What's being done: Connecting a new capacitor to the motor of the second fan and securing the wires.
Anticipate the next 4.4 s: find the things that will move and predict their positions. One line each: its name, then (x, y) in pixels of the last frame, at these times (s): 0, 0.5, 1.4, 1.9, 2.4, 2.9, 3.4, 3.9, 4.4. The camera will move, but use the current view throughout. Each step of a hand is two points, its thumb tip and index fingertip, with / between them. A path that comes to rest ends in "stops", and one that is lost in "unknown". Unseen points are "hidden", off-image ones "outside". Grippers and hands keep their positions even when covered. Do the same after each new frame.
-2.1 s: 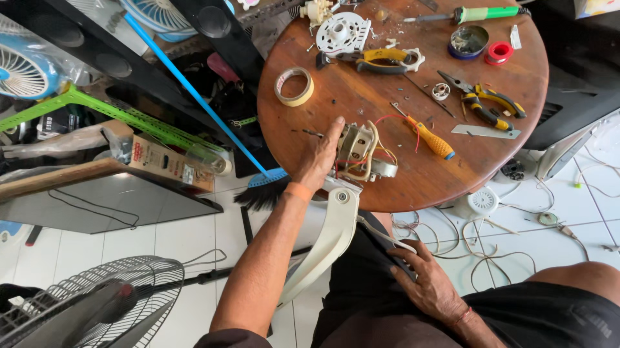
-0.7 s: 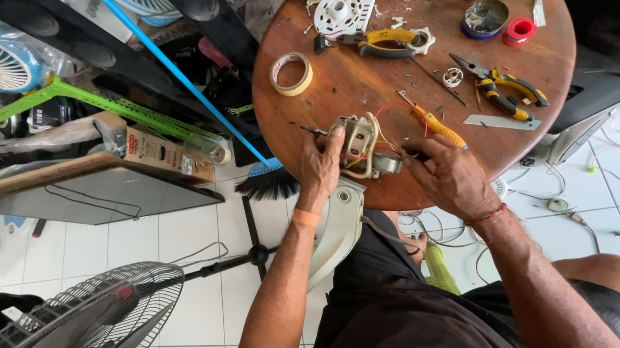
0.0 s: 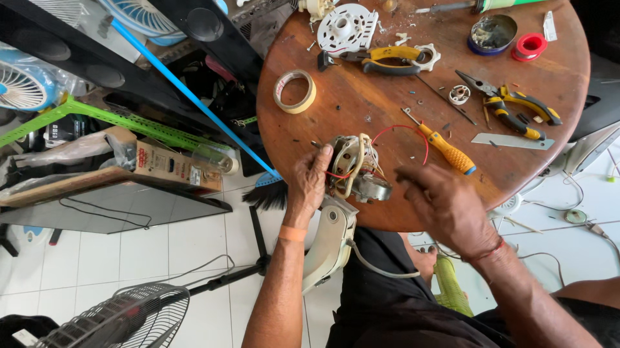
fan motor with wires and white plastic neck: (353, 168) (353, 168) (360, 174) (347, 171) (339, 165) (334, 169) (334, 170) (354, 165) (354, 165)
small black capacitor with leads: (324, 60) (324, 60) (324, 60) (324, 60) (324, 60) (328, 60) (394, 70) (454, 229) (441, 229)
left hand: (332, 143)/(337, 158) (334, 146)/(335, 157) (336, 160)/(316, 138) (397, 157)/(401, 159) (390, 151)/(393, 146) (392, 147)/(390, 143) (396, 158)/(396, 151) (424, 171)/(454, 173) (444, 170)/(442, 171)
right hand: (402, 186)/(392, 171) (385, 160)/(382, 150) (440, 170)/(443, 157) (435, 163)/(438, 147) (393, 56)/(391, 47) (349, 43)/(360, 44) (436, 53)/(435, 54) (479, 233)/(477, 227) (458, 232)/(457, 222)

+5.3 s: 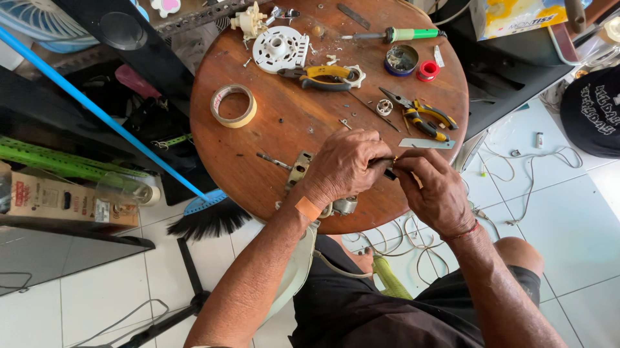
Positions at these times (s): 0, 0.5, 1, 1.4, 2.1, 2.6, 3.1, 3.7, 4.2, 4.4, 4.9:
small black capacitor with leads: (390, 174) (389, 173) (391, 168) (391, 173) (401, 163) hidden hidden hidden hidden hidden hidden
left hand: (388, 160)/(381, 163) (390, 153)/(383, 158) (389, 154)/(379, 161) (392, 165)/(392, 156) (395, 158)/(391, 156) (394, 158)/(393, 153) (391, 161)/(387, 159) (388, 157)/(385, 158) (390, 160)/(383, 165) (392, 158)/(385, 160) (392, 162)/(389, 159)
right hand: (397, 168)/(396, 164) (407, 165)/(406, 161) (401, 157)/(402, 153) (402, 158)/(406, 155) (412, 157)/(409, 154) (398, 161)/(401, 160) (399, 159)/(398, 163) (399, 166)/(399, 154) (397, 162)/(394, 177) (402, 159)/(397, 164) (397, 162)/(398, 157)

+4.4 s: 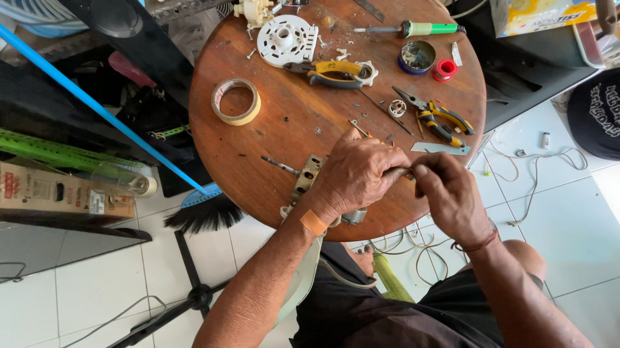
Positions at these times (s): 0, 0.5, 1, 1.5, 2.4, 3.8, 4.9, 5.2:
fan motor with wires and white plastic neck: (311, 176) (311, 176) (311, 176) (311, 176) (311, 176) (333, 199) (324, 193) (326, 191)
small black capacitor with leads: hidden hidden hidden hidden (388, 193) (360, 141) (339, 138) (340, 138)
left hand: (408, 169)/(401, 171) (408, 172)/(404, 168) (405, 170)/(400, 170) (405, 174)/(400, 174) (406, 170)/(404, 169) (356, 130)/(357, 128) (333, 125)/(335, 122) (337, 127)/(338, 129)
right hand: (417, 169)/(411, 172) (412, 172)/(415, 167) (414, 171)/(413, 193) (419, 178)/(417, 182) (415, 174)/(419, 179) (444, 197)/(438, 194) (362, 331)/(400, 344) (404, 253)/(398, 233)

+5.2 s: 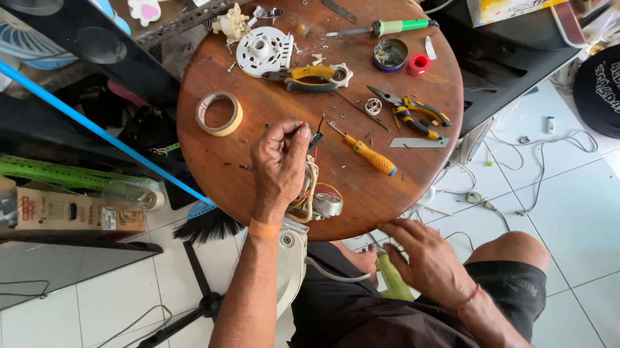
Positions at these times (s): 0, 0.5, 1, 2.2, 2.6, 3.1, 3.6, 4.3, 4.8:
fan motor with wires and white plastic neck: (308, 191) (314, 205) (294, 189) stops
roll of masking tape: (219, 114) (219, 114) (219, 114) (323, 233) (410, 257) (423, 264) (414, 273) (420, 291) (397, 258)
small black capacitor with leads: (316, 139) (319, 151) hidden (353, 176) stops
left hand: (304, 129)/(307, 130) (329, 140)/(332, 138) (351, 163)/(338, 127) (334, 269)/(323, 244) (408, 296)/(403, 276) (418, 302)/(418, 284) (414, 315)/(429, 305) (434, 318)/(429, 275) (427, 283)/(419, 273)
right hand: (386, 247)/(379, 228) (392, 218)/(388, 201) (394, 220)/(390, 201) (404, 249)/(394, 215) (452, 258)/(440, 209) (463, 271)/(451, 247) (456, 266)/(458, 259) (442, 275)/(444, 268) (449, 265)/(453, 232)

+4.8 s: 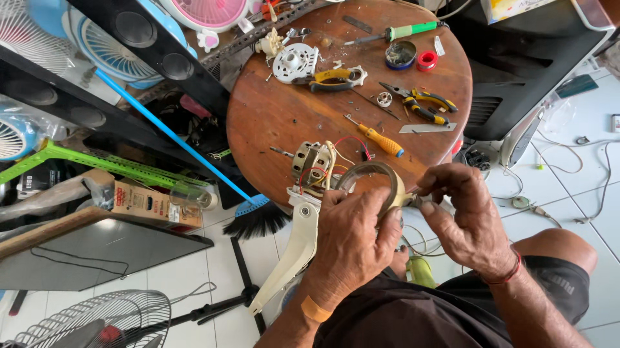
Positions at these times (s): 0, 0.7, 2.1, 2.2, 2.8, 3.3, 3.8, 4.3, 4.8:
roll of masking tape: (372, 189) (369, 187) (381, 225) (381, 227) (374, 224) (357, 212) (270, 124) (276, 128) (275, 127)
small piece of masking tape: hidden (410, 204) hidden hidden (400, 225) (411, 259) (419, 234) (397, 207) (386, 214)
left hand: (397, 211)/(391, 204) (391, 212)/(403, 187) (409, 220)/(409, 218) (409, 220)/(411, 217) (396, 220)/(400, 214) (364, 212)/(363, 198) (274, 133)/(277, 116) (268, 127)/(270, 118) (376, 223)/(376, 211)
right hand: (425, 206)/(429, 180) (422, 209)/(443, 194) (410, 223)/(412, 225) (411, 227)/(413, 229) (404, 230)/(406, 227) (416, 257)/(419, 259) (432, 239)/(429, 241) (420, 208)/(406, 206) (423, 206)/(392, 215)

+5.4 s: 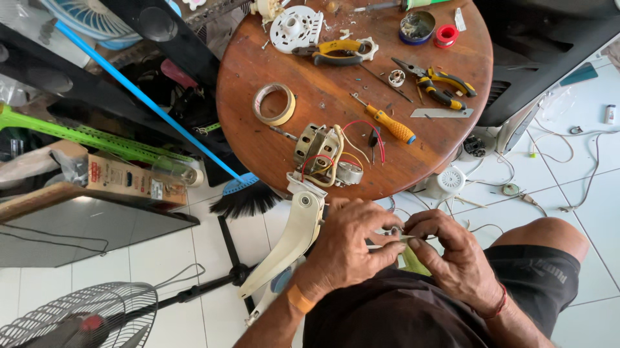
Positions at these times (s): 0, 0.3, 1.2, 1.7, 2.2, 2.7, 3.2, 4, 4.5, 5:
fan motor with wires and white plastic neck: (319, 153) (319, 153) (315, 145) (316, 140) (317, 142) stops
small black capacitor with leads: (373, 139) hidden hidden hidden (410, 161) (416, 161) (416, 154) (392, 155) (392, 149) (398, 153)
small piece of masking tape: (405, 238) (414, 231) (407, 146) (388, 135) (424, 124) (431, 126) (427, 121) (415, 151) (385, 159) (385, 161)
left hand: (400, 238)/(400, 225) (396, 167)/(393, 153) (379, 149)/(369, 147) (381, 153)/(380, 133) (382, 159)/(382, 142) (380, 157)/(386, 148) (380, 162)/(382, 155) (385, 150)/(385, 149) (383, 155)/(388, 150) (384, 158)/(385, 152)
right hand: (414, 239)/(411, 241) (418, 233)/(418, 237) (408, 146)/(407, 150) (392, 141)/(389, 145) (426, 129)/(422, 135) (435, 130)/(431, 135) (430, 125)/(428, 129) (419, 154)/(417, 160) (388, 164)/(384, 165) (387, 165)/(384, 164)

